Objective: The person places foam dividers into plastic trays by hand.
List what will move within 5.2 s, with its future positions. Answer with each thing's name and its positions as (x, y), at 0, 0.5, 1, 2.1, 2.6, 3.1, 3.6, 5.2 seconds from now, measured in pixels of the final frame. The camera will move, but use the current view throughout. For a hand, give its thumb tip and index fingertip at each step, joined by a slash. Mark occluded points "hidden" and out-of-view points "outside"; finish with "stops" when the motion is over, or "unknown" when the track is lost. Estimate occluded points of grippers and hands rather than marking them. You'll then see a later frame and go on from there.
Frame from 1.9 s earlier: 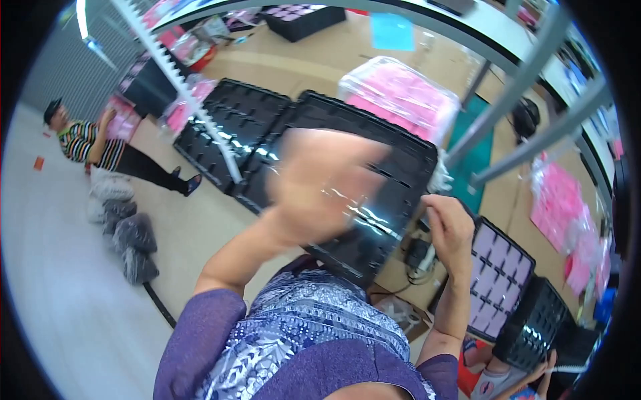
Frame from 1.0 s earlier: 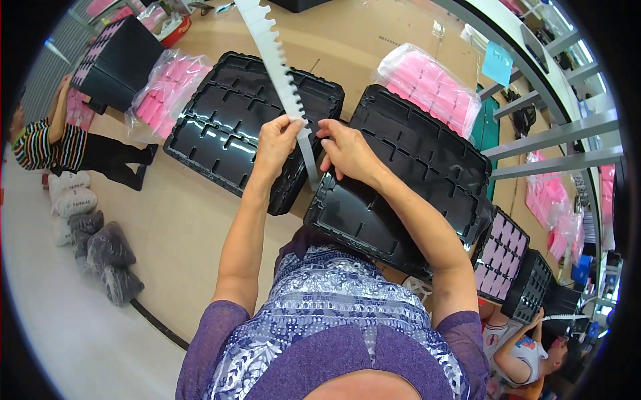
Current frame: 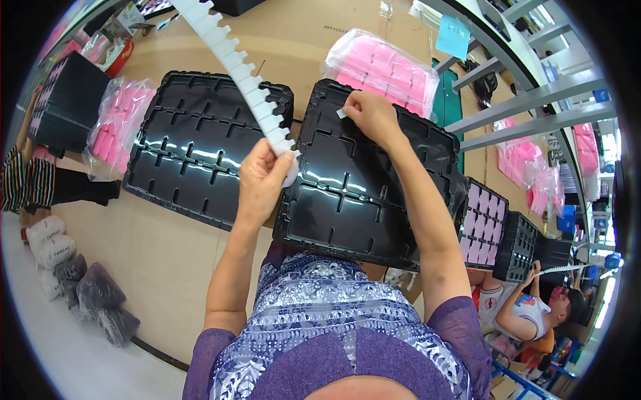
white notched strip of adhesive tabs: (250, 90) (265, 80) (253, 83) (252, 87) (225, 96) (220, 96) (296, 95) (308, 83)
small white adhesive tab: (342, 113) (343, 111) (342, 116) (352, 93) hidden hidden hidden hidden
small white adhesive tab: hidden hidden hidden hidden hidden (307, 181) (435, 151) hidden
left hand: (289, 152)/(291, 147) (312, 160)/(310, 158) (316, 168)/(315, 160) (315, 166)/(314, 160) (302, 151)/(309, 149) (307, 140)/(308, 154) (347, 182)/(342, 187) (348, 163)/(352, 161)
right hand: (344, 111)/(350, 112) (347, 107)/(354, 106) (345, 114)/(354, 112) (359, 92)/(358, 98) (320, 149)/(314, 149) (323, 176)/(325, 181) (436, 150)/(441, 154) (397, 170)/(396, 165)

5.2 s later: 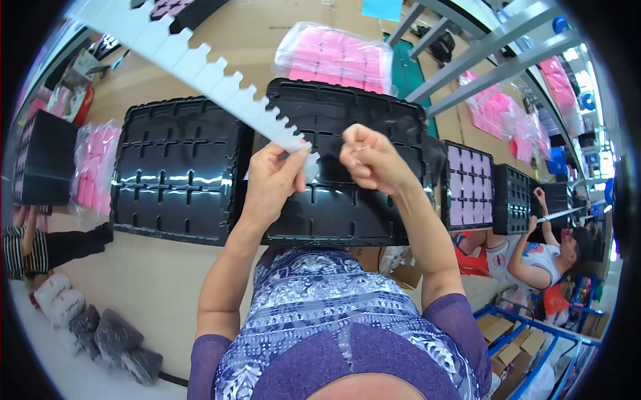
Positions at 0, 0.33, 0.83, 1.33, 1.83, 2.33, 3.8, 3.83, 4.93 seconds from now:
white notched strip of adhesive tabs: (218, 88) (221, 94) (234, 54) (193, 175) (221, 170) (223, 159) (165, 140) (149, 149) (154, 165)
small white adhesive tab: hidden hidden hidden (413, 198) (396, 215) hidden hidden hidden hidden
left hand: (304, 153)/(308, 149) (297, 154)/(297, 150) (301, 134)/(303, 142) (314, 219)/(304, 218) (329, 210)/(321, 211) (328, 201)/(320, 203) (238, 179)/(235, 186) (227, 189)/(222, 195) (253, 204)/(253, 206)
right hand: (358, 147)/(356, 142) (304, 158)/(306, 155) (311, 155)/(315, 160) (418, 197)/(420, 200) (401, 213)/(408, 214) (395, 219)/(402, 218) (301, 178)/(304, 178) (302, 178)/(304, 178) (296, 213)/(299, 212)

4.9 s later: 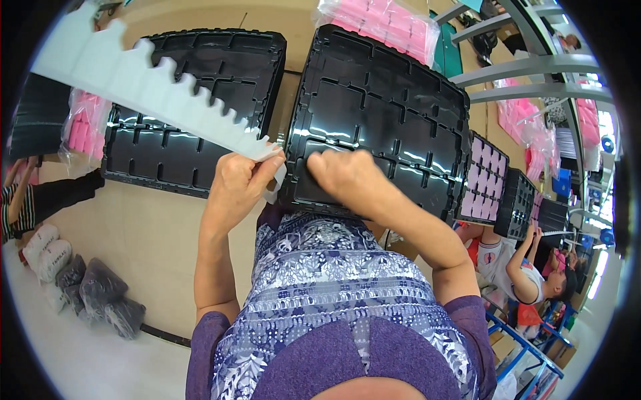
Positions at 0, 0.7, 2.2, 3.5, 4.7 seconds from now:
white notched strip of adhesive tabs: (165, 98) (240, 57) stops
pink foam divider sheet: hidden hidden (370, 24) (395, 74) (383, 145)
left hand: (279, 158)/(278, 160) (341, 180)/(333, 159) (348, 9)/(338, 3) (310, 71)/(319, 64) (279, 161)/(296, 152)
right hand: (323, 175)/(327, 174) (443, 236)/(445, 239) (377, 18)/(378, 18) (454, 127)/(457, 117) (443, 194)/(445, 188)

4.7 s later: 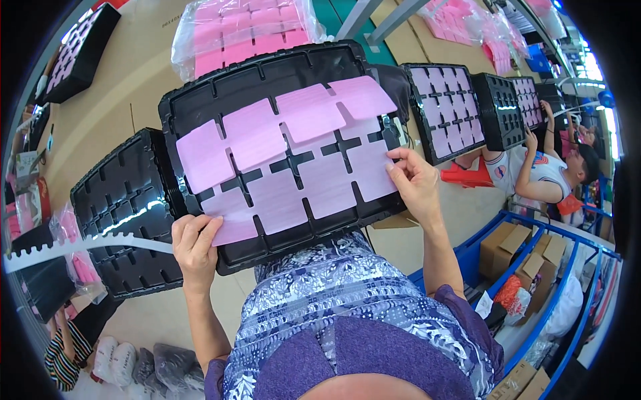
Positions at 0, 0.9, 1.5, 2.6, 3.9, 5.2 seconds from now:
pink foam divider sheet: (290, 162) (288, 180) stops
left hand: (212, 232)/(216, 220) (213, 247)/(216, 237) (218, 242)/(222, 232) (217, 245)/(221, 235) (214, 248)/(219, 236) (226, 190)/(222, 175)
right hand: (389, 166)/(391, 156) (386, 177)/(387, 175) (391, 174)/(391, 170) (392, 175)/(392, 171) (389, 179)/(389, 175) (360, 141)/(357, 126)

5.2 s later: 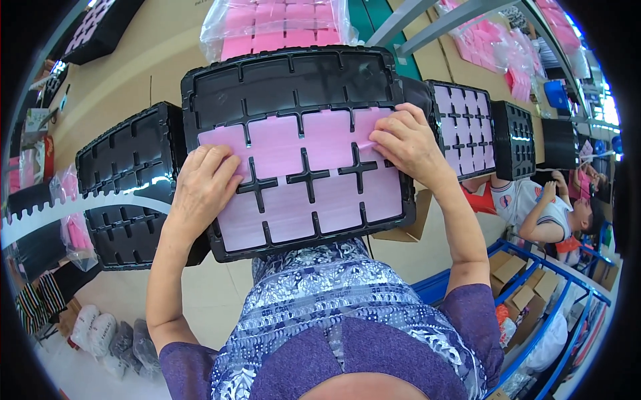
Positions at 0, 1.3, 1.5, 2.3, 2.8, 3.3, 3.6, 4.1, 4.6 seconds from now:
black plastic tray: (301, 150) (301, 150) (301, 150) (301, 147) (303, 143) (434, 130) (467, 145) (450, 133) (465, 130)
pink foam divider sheet: (303, 175) (302, 148) (301, 145) (300, 147) (302, 143) (433, 129) (466, 144) (450, 132) (465, 130)
left hand: (236, 178)/(235, 162) (250, 135)/(226, 97) (226, 112)/(223, 95) (233, 200)/(192, 150) (206, 200)/(188, 177) (356, 173)/(362, 115) (443, 152)/(438, 112) (429, 159)/(419, 127) (467, 154)/(471, 135)
right hand: (377, 150)/(377, 135) (360, 107)/(367, 75) (356, 97)/(362, 69) (384, 188)/(423, 140) (402, 182)/(419, 157) (486, 188)/(497, 176) (499, 175)/(500, 173) (486, 147)/(490, 144) (478, 115)/(479, 103)

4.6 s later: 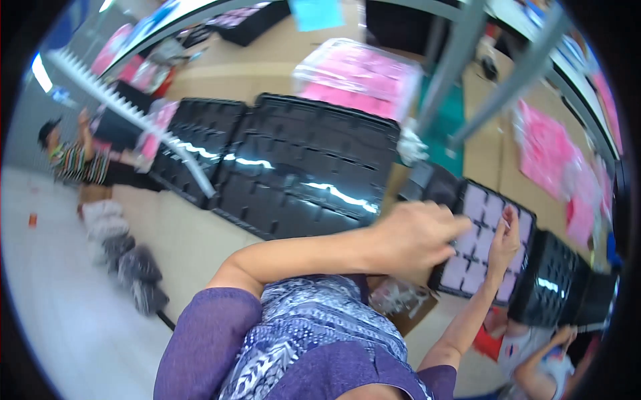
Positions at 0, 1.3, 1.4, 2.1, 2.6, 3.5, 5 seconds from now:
white notched strip of adhesive tabs: (138, 118) (149, 120) (149, 121) (162, 120) (157, 120) (161, 111) (163, 103)
left hand: (438, 238)/(450, 220) (205, 148)/(209, 146) (205, 147)/(209, 146) (227, 168)/(231, 169) (227, 158)/(232, 156) (216, 154)/(222, 149) (227, 140)/(232, 144)
right hand: (501, 221)/(507, 209) (211, 151)/(218, 152) (211, 151)/(218, 152) (282, 118)/(292, 116) (291, 116)/(298, 114) (286, 110)/(293, 109) (237, 144)/(242, 146)

